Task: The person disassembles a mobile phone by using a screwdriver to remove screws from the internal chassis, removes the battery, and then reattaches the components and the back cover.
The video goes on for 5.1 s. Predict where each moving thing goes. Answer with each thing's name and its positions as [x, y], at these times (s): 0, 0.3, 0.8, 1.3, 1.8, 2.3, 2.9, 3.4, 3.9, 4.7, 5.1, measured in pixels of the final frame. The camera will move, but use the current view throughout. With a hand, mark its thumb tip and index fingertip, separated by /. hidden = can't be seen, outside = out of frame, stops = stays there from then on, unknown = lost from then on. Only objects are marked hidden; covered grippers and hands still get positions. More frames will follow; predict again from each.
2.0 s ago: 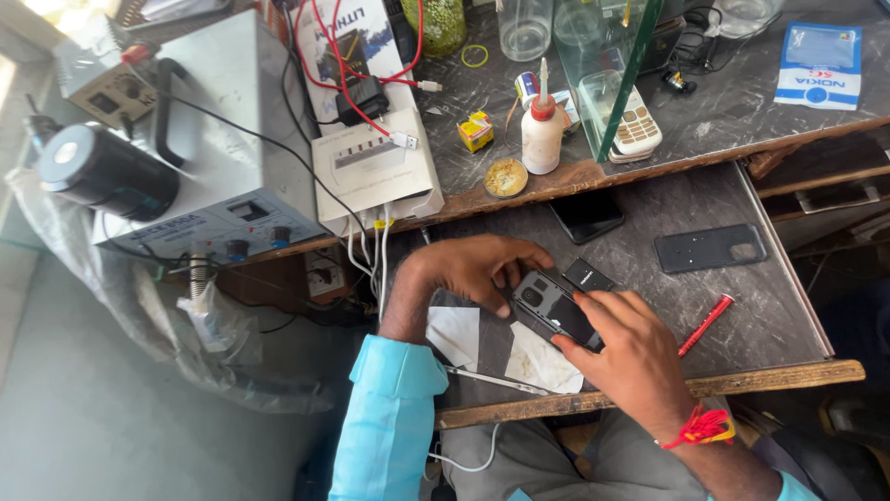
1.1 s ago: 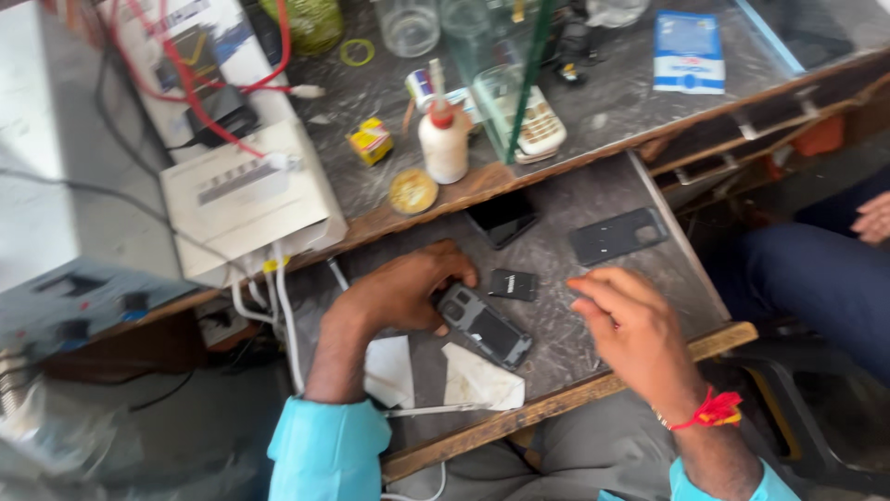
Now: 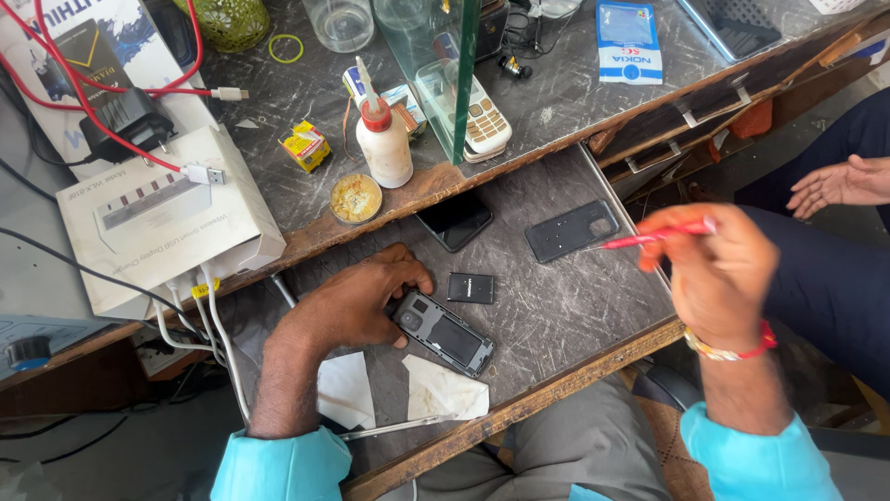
red precision screwdriver: [656, 234] [586, 213] [577, 214] [516, 255] [425, 285] [422, 287] [420, 288] [424, 291] [424, 293] [408, 307] [375, 321]
left hand: [398, 351]/[433, 290] [397, 350]/[430, 292] [391, 350]/[427, 292] [390, 343]/[422, 289] [387, 346]/[419, 295] [384, 347]/[414, 296] [384, 345]/[414, 293] [383, 346]/[415, 294] [384, 345]/[416, 294] [384, 345]/[412, 294] [385, 342]/[407, 290]
right hand: [674, 237]/[675, 226] [591, 208]/[601, 182] [586, 211]/[594, 185] [522, 246]/[534, 204] [419, 286]/[417, 263] [420, 285]/[417, 263] [420, 286]/[419, 266] [425, 287]/[426, 273] [423, 287]/[426, 273] [401, 312]/[401, 293] [379, 330]/[373, 314]

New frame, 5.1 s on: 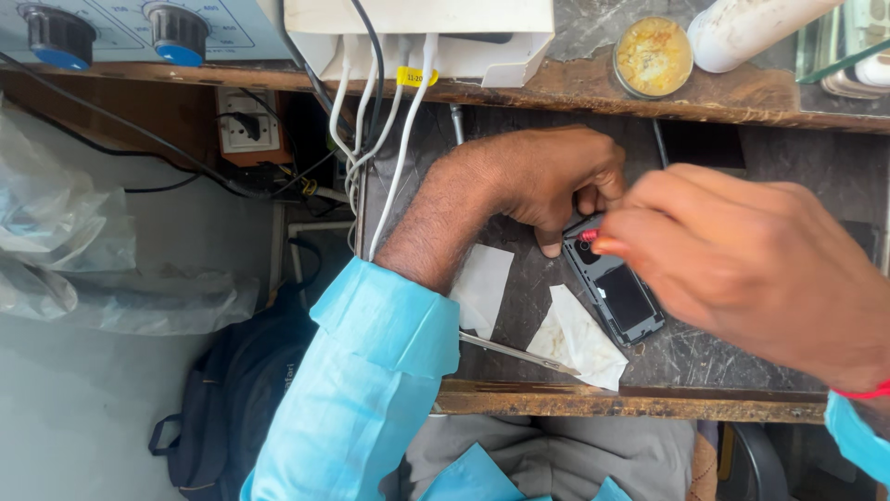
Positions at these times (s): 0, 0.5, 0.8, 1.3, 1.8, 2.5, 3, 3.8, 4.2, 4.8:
black and grey phone body: [613, 281] [617, 287] [619, 286] [610, 293] [618, 277] [776, 306] [838, 313] [773, 324] [694, 290] [661, 282]
red precision screwdriver: [592, 235] [606, 230] [607, 234] [690, 267] [770, 300] [820, 300] [885, 347] [811, 326] [714, 288] [676, 286]
smooth white paper piece: [481, 288] [481, 288] [481, 288] [481, 288] [481, 288] [481, 288] [492, 266] [606, 310] [610, 297] [588, 296]
crumpled stained tissue: [577, 340] [577, 340] [577, 340] [577, 340] [577, 340] [596, 328] [650, 250] stops
left hand: [550, 256]/[612, 214] [557, 258]/[601, 214] [555, 259]/[597, 216] [546, 259]/[601, 234] [544, 255]/[619, 217] [594, 307]/[614, 249] [520, 249]/[525, 212] [632, 284]/[636, 248] [624, 228]/[623, 220] [612, 227]/[636, 221]
right hand: [614, 253]/[627, 231] [627, 247]/[631, 222] [613, 264]/[618, 231] [599, 252]/[637, 231] [779, 339]/[773, 289] [741, 343]/[799, 283] [796, 347]/[865, 298] [742, 368]/[798, 293] [676, 343]/[712, 260] [643, 334]/[679, 249]

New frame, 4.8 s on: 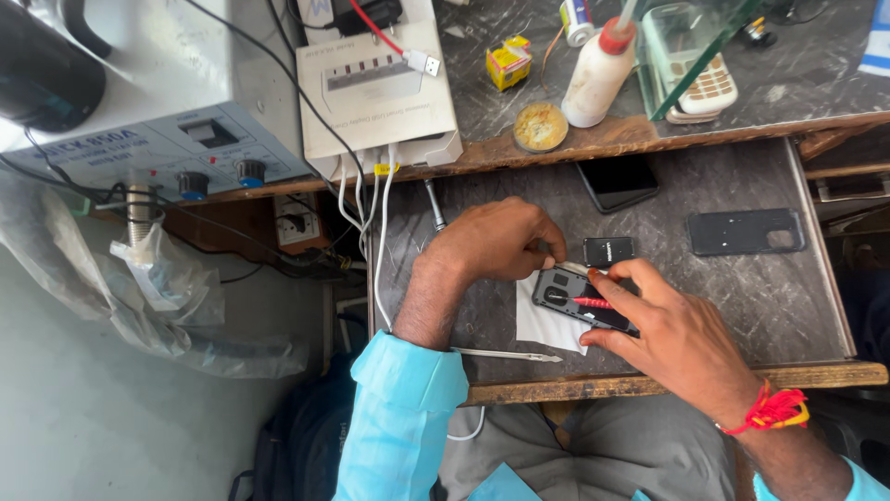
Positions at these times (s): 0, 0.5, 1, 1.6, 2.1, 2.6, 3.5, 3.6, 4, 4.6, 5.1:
black and grey phone body: [584, 301] [583, 304] [572, 309] [548, 302] [552, 285] [545, 284] [580, 301] [586, 304] stops
red precision screwdriver: [595, 302] [591, 302] [547, 294] [530, 291] [526, 296] [535, 297] [603, 281] [699, 262] [843, 320] [774, 283] [785, 284]
left hand: [540, 267]/[557, 260] [537, 300]/[564, 268] [547, 288]/[548, 270] [545, 287]/[541, 267] [525, 297]/[566, 261] [521, 293]/[565, 260] [526, 296]/[567, 263] [537, 298]/[578, 265] [535, 300]/[574, 273] [540, 304]/[575, 276] [530, 301]/[569, 270]
right hand: [579, 342]/[593, 275] [635, 304]/[615, 282] [579, 298]/[556, 278] [560, 310]/[536, 292] [569, 327]/[527, 305] [560, 302]/[574, 292] [625, 294]/[626, 272] [697, 274]/[696, 254] [842, 323]/[842, 307] [783, 296]/[792, 283] [788, 293]/[797, 278]

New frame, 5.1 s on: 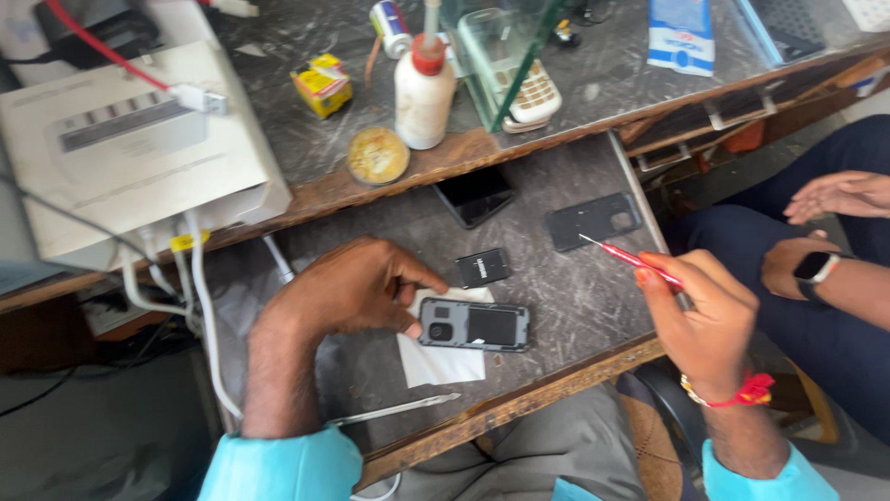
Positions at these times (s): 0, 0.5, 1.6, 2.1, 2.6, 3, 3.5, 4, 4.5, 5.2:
red precision screwdriver: [640, 263] [481, 316] [469, 307] [469, 306] [468, 306] [464, 307] [458, 307] [453, 302] [455, 300] [520, 281]
left hand: [416, 340]/[449, 292] [416, 323]/[431, 288] [416, 324]/[431, 290] [420, 320]/[431, 292] stops
right hand: [644, 270]/[648, 255] [516, 324]/[501, 303] [498, 318]/[482, 296] [497, 314]/[483, 293] [504, 312]/[484, 297] [502, 312]/[476, 296] [493, 314]/[471, 301] [487, 307]/[467, 297] [484, 308]/[467, 297] [526, 299]/[517, 280]

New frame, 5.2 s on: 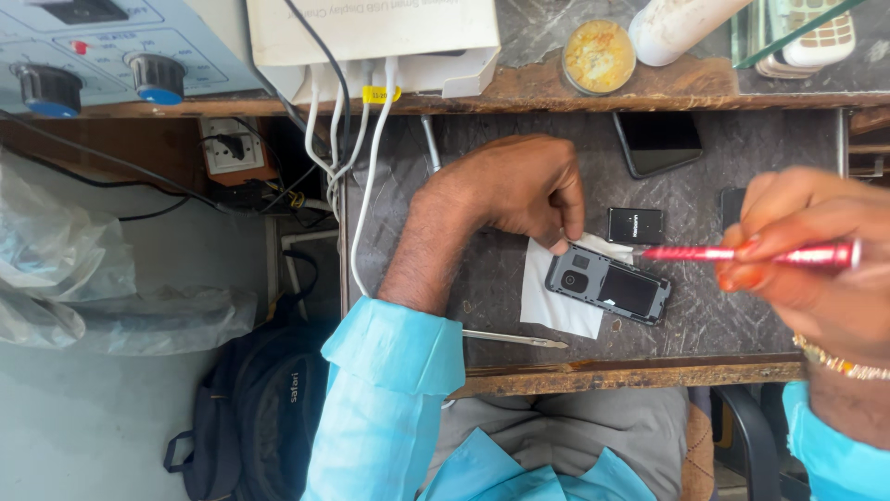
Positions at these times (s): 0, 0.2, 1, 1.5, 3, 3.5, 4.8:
red precision screwdriver: [737, 255] [719, 209] [616, 237] [609, 248] hidden hidden [830, 312]
left hand: [555, 252]/[573, 234] [542, 269]/[569, 233] [542, 275]/[569, 238] [538, 273]/[565, 240] [550, 285]/[564, 244] [546, 282]/[565, 241] [547, 278]/[568, 238]
right hand: [731, 276]/[736, 251] [714, 217]/[705, 199] [620, 250]/[640, 213] [595, 266]/[623, 230] [595, 262]/[621, 240] [580, 262]/[617, 225] [832, 324]/[835, 307]

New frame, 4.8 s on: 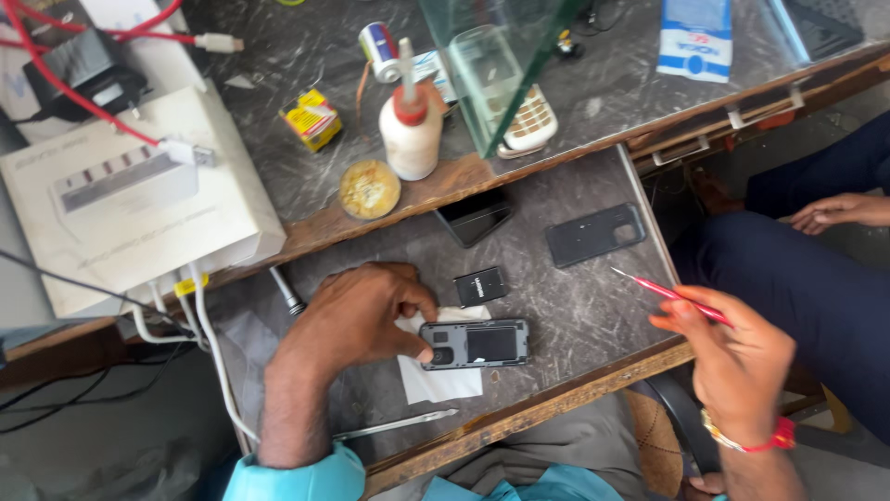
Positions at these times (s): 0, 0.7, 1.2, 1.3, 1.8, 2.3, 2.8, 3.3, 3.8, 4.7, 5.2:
red precision screwdriver: [674, 296] [633, 277] [639, 284] [629, 319] [529, 389] [509, 382] [507, 383] [493, 380] [473, 372] stops
right hand: [679, 308]/[678, 290] [635, 288]/[634, 268] [648, 297]/[648, 280] [642, 324]/[641, 311] [550, 397]/[554, 376] [529, 394]/[533, 373] [526, 394]/[529, 376] [518, 396]/[512, 377] [512, 391]/[493, 368] [505, 388]/[486, 358] [478, 398]/[501, 376]

